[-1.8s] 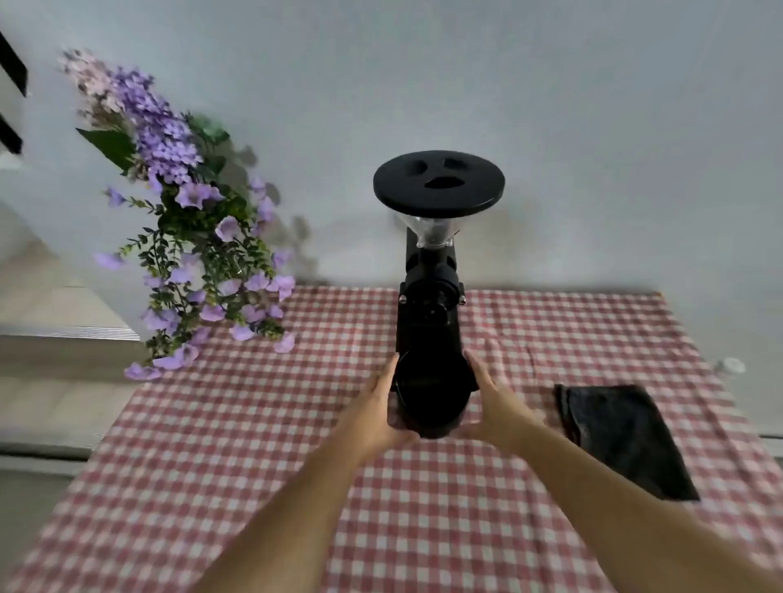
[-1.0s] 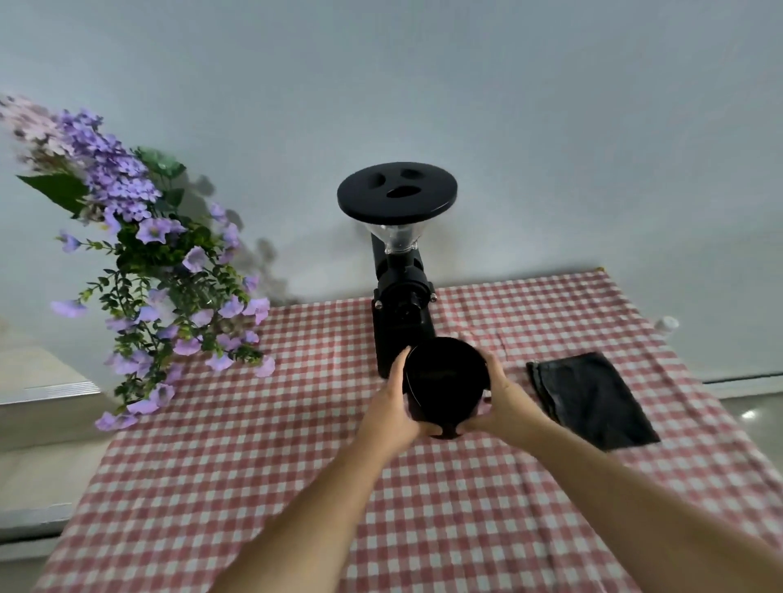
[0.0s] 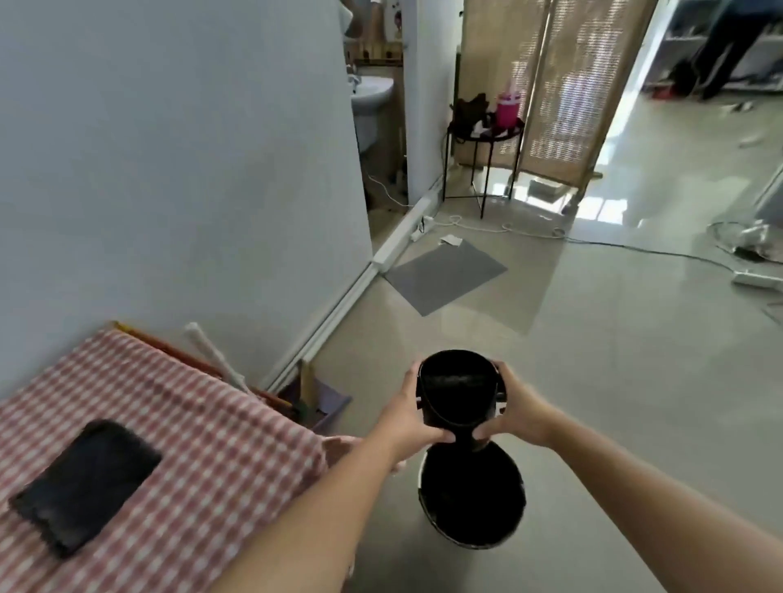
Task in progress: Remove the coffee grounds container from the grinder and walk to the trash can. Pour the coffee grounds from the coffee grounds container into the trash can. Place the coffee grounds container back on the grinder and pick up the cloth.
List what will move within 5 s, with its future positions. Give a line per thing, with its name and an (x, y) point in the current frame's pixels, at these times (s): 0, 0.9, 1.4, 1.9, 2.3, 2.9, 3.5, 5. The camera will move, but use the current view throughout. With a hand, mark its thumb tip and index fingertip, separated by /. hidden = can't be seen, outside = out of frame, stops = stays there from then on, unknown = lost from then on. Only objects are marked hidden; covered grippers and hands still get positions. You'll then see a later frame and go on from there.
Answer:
black coffee grounds container: (459, 394) (488, 485) (495, 470) (496, 475) (494, 450) (464, 359) (140, 427) outside
left hand: (451, 439)/(423, 359) (481, 443)/(454, 459) (489, 425)/(474, 462) (488, 426)/(473, 465) (486, 412)/(471, 425) (464, 383)/(428, 340) (142, 481)/(43, 440) outside
right hand: (472, 441)/(478, 364) (496, 448)/(508, 466) (497, 422)/(503, 453) (498, 428)/(507, 456) (500, 416)/(518, 427) (478, 390)/(483, 327) (170, 477)/(155, 386) outside

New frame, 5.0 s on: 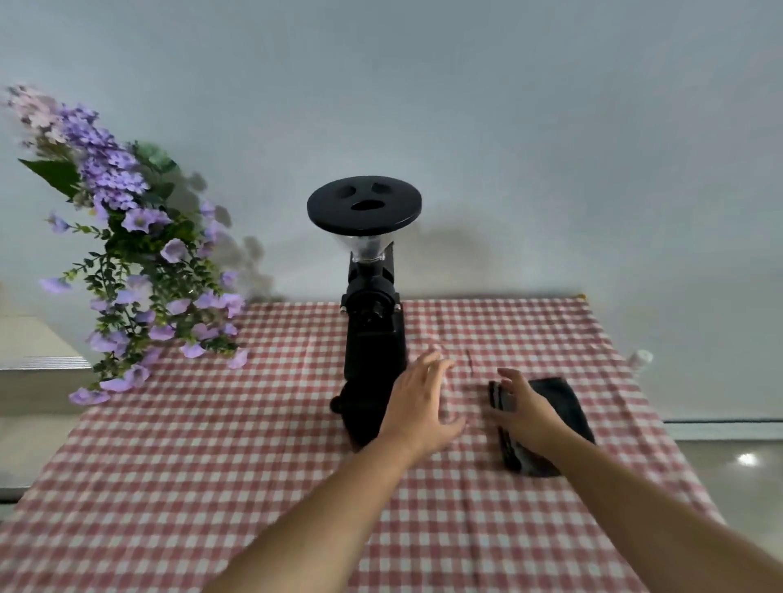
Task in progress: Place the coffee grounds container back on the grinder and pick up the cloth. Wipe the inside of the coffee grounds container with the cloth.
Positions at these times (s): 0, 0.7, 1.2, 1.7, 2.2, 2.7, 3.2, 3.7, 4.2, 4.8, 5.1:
black coffee grounds container: (365, 413) (365, 413) (365, 413) (365, 413) (383, 435) (395, 440) (397, 429) stops
dark gray cloth: (548, 418) (553, 441) (543, 386) (420, 379) (386, 393) (401, 402) (410, 387) (413, 430) (441, 442) (416, 429) (420, 432)
left hand: (469, 408)/(450, 352) (539, 428)/(507, 419) (516, 383)/(503, 379) (342, 382)/(334, 365) (358, 421)/(347, 411) (406, 458)/(374, 371) (402, 454)/(378, 375) (402, 449)/(371, 371) (412, 457)/(376, 382) (406, 462)/(387, 371) (412, 460)/(395, 384)
right hand: (484, 408)/(499, 369) (562, 425)/(569, 427) (565, 353)/(566, 343) (416, 349)/(419, 334) (391, 425)/(361, 396) (397, 435)/(372, 406) (425, 415)/(396, 381) (397, 447)/(368, 416) (429, 402)/(403, 388) (431, 445)/(392, 414) (410, 404)/(404, 383)

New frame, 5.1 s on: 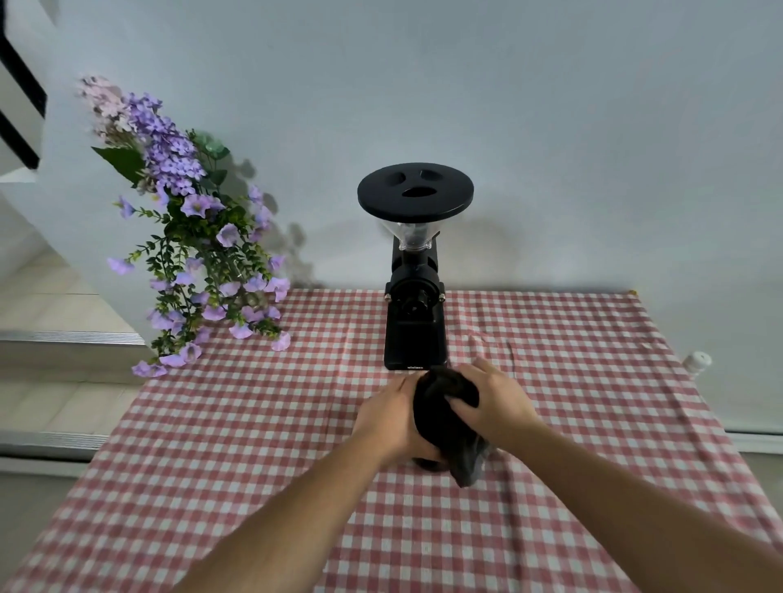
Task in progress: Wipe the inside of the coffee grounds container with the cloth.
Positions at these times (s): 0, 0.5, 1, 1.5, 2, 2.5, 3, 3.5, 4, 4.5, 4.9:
dark gray cloth: (460, 423) (469, 429) (459, 430) (461, 431) (452, 425) (446, 408) (459, 396) (450, 408) (466, 421) (466, 417) (482, 426)
right hand: (451, 394)/(444, 373) (458, 411)/(425, 379) (444, 411)/(421, 394) (439, 393)/(418, 378) (440, 403)/(420, 393) (442, 422)/(421, 414) (437, 425)/(413, 408) (455, 434)/(428, 419) (472, 432)/(455, 401) (474, 442)/(453, 396) (481, 401)/(462, 381)

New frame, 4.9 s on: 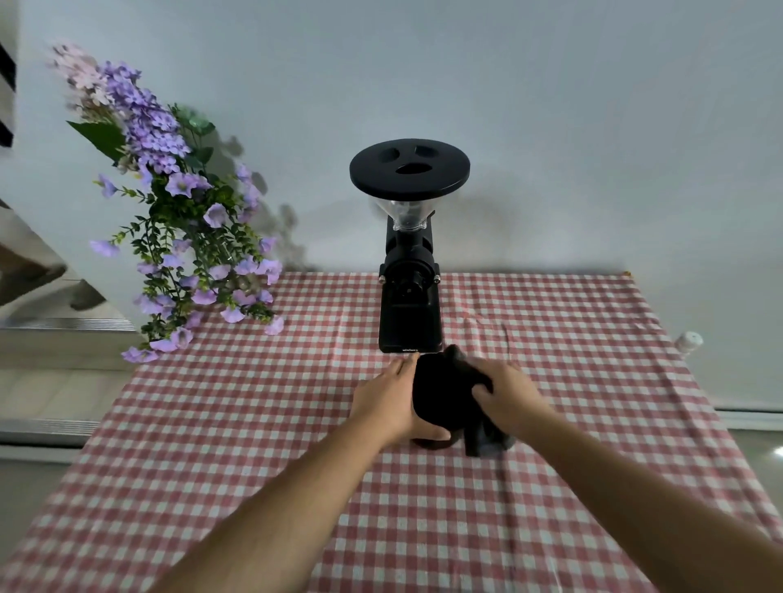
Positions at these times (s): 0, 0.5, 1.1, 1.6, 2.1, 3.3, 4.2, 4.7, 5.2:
dark gray cloth: (477, 407) (488, 422) (483, 378) (454, 346) (455, 380) (411, 357) (446, 403) (484, 436) (498, 432)
left hand: (449, 429)/(426, 348) (450, 430)/(436, 347) (451, 428)/(422, 343) (450, 426)/(420, 345) (452, 426)/(417, 339) (450, 425)/(407, 363) (450, 423)/(410, 365) (461, 429)/(421, 355) (449, 427)/(424, 351)
right hand: (477, 382)/(457, 363) (480, 385)/(447, 377) (472, 408)/(441, 398) (473, 377)/(441, 355) (453, 408)/(420, 387) (423, 363)/(408, 339) (444, 389)/(418, 402) (458, 397)/(433, 398) (488, 401)/(458, 402)

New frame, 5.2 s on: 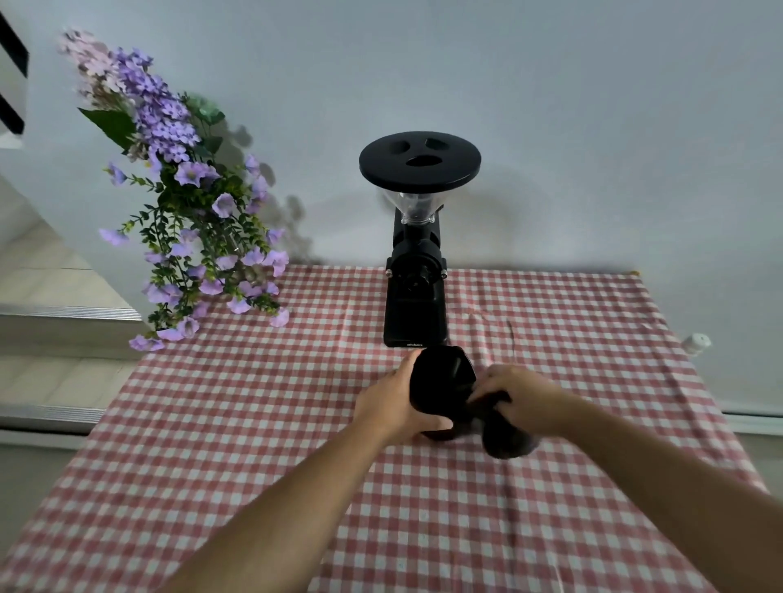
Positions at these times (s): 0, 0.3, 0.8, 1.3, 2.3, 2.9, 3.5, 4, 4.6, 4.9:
black coffee grounds container: (442, 390) (443, 393) (437, 394) (438, 390) (454, 397) (454, 397) (457, 397) (456, 393) stops
dark gray cloth: (503, 428) (470, 427) (450, 360) (466, 397) (493, 416) (504, 402) (488, 420) (488, 419) (501, 382) (489, 424)
left hand: (454, 422)/(430, 345) (451, 426)/(435, 346) (444, 423)/(428, 352) (450, 419)/(430, 349) (432, 427)/(456, 337) (418, 407)/(454, 337) (450, 431)/(465, 347) (468, 432)/(457, 342) (487, 416)/(448, 342) (460, 430)/(465, 346)
right hand: (493, 397)/(463, 398) (470, 441)/(453, 410) (463, 375)/(445, 351) (478, 429)/(447, 409) (491, 430)/(489, 393) (504, 379)/(509, 363) (493, 404)/(503, 385) (494, 415)/(487, 385) (503, 377)/(499, 361) (494, 405)/(486, 391)

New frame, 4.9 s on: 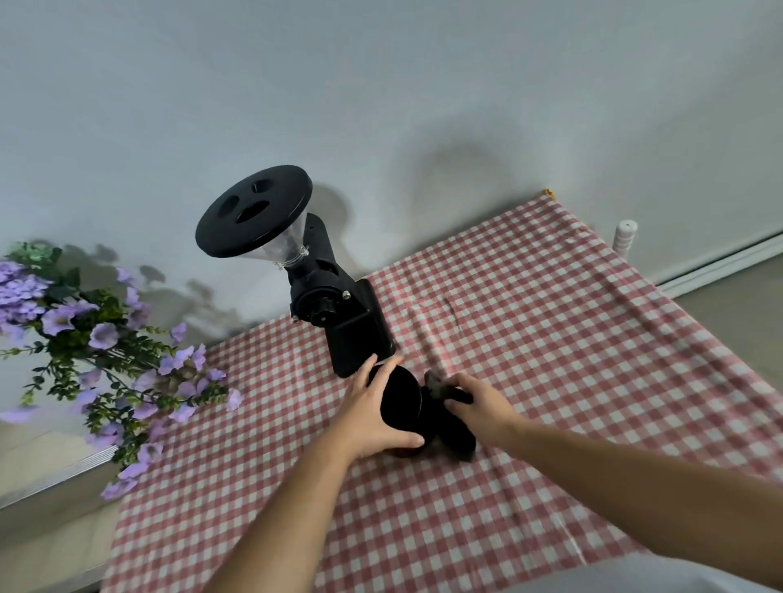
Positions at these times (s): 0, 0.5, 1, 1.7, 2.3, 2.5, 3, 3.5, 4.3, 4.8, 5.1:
black coffee grounds container: (401, 405) (402, 409) (404, 411) (405, 428) (397, 402) (401, 404) (404, 412) (397, 419) stops
dark gray cloth: (450, 416) (447, 404) (445, 401) (452, 444) (453, 437) (435, 394) (440, 374) (465, 437) (457, 423) (454, 415) (443, 429)
left hand: (422, 438)/(398, 352) (420, 441)/(389, 361) (428, 447)/(389, 368) (414, 459)/(407, 377) (426, 402)/(380, 372) (427, 398)/(387, 369) (430, 439)/(394, 368) (426, 445)/(367, 363) (427, 442)/(367, 366) (401, 457)/(377, 359) (400, 450)/(384, 362)
right hand: (447, 396)/(436, 385) (441, 380)/(432, 374) (435, 378)/(422, 371) (451, 425)/(439, 414) (452, 405)/(440, 399) (433, 370)/(415, 355) (447, 353)/(429, 343) (458, 392)/(440, 397) (461, 395)/(435, 384) (447, 388)/(424, 385) (446, 411)/(423, 396)

